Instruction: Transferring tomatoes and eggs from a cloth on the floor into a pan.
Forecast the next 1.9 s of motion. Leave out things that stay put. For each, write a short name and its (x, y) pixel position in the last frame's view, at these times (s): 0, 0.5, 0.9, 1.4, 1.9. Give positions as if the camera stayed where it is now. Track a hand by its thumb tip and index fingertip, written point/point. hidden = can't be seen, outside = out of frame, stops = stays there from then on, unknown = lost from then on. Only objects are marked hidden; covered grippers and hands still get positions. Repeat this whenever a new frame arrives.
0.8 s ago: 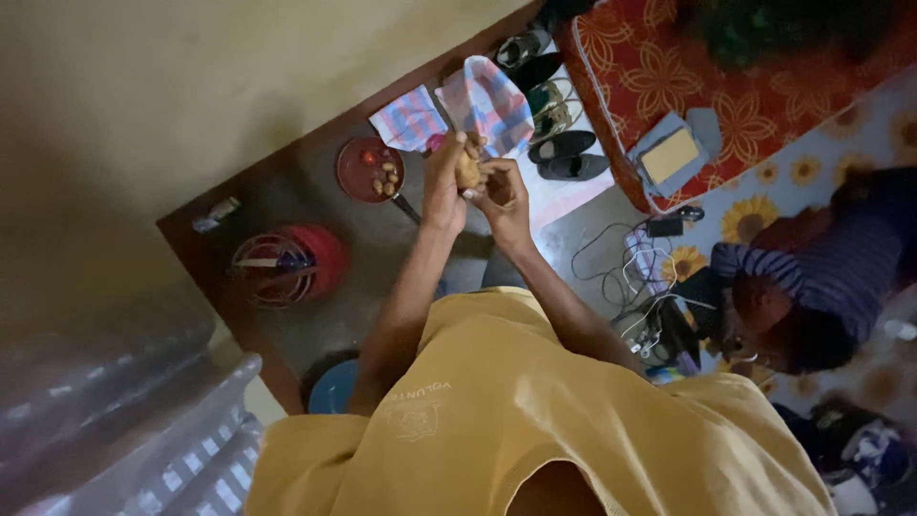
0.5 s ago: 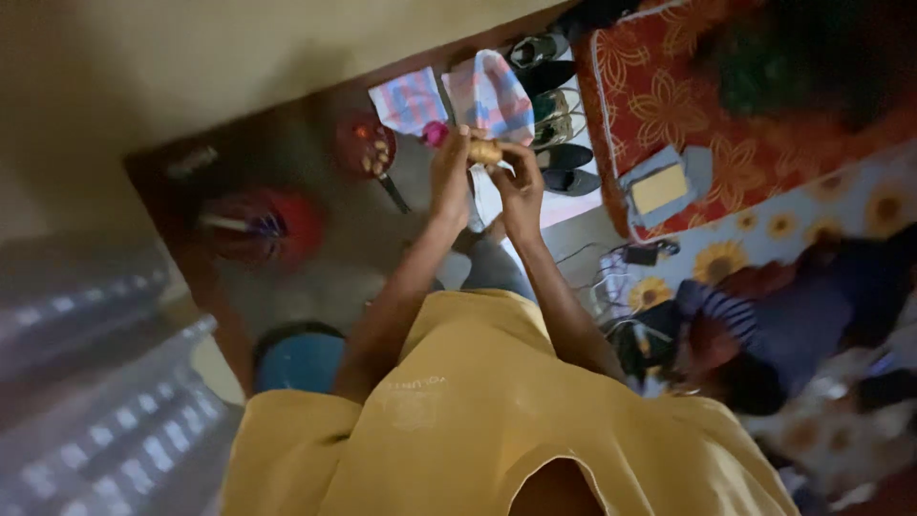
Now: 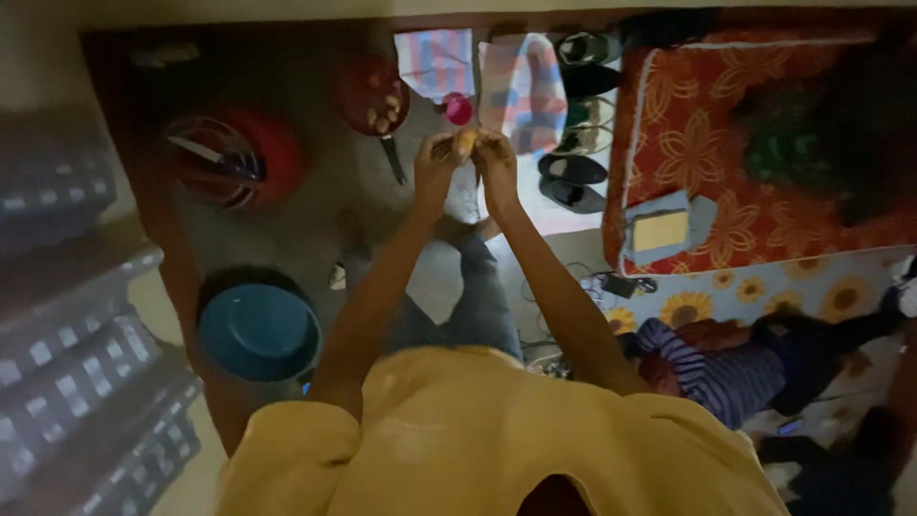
brown egg-shaped potato: (466, 142) (426, 132) (426, 133) (425, 133) hidden
left hand: (460, 146)/(454, 136) (432, 140)/(422, 129) (431, 146)/(423, 131) (427, 139)/(425, 127) (457, 149)/(460, 139)
right hand: (481, 143)/(481, 132) (436, 135)/(432, 123) (428, 135)/(427, 126) (432, 136)/(431, 127) (465, 149)/(482, 134)

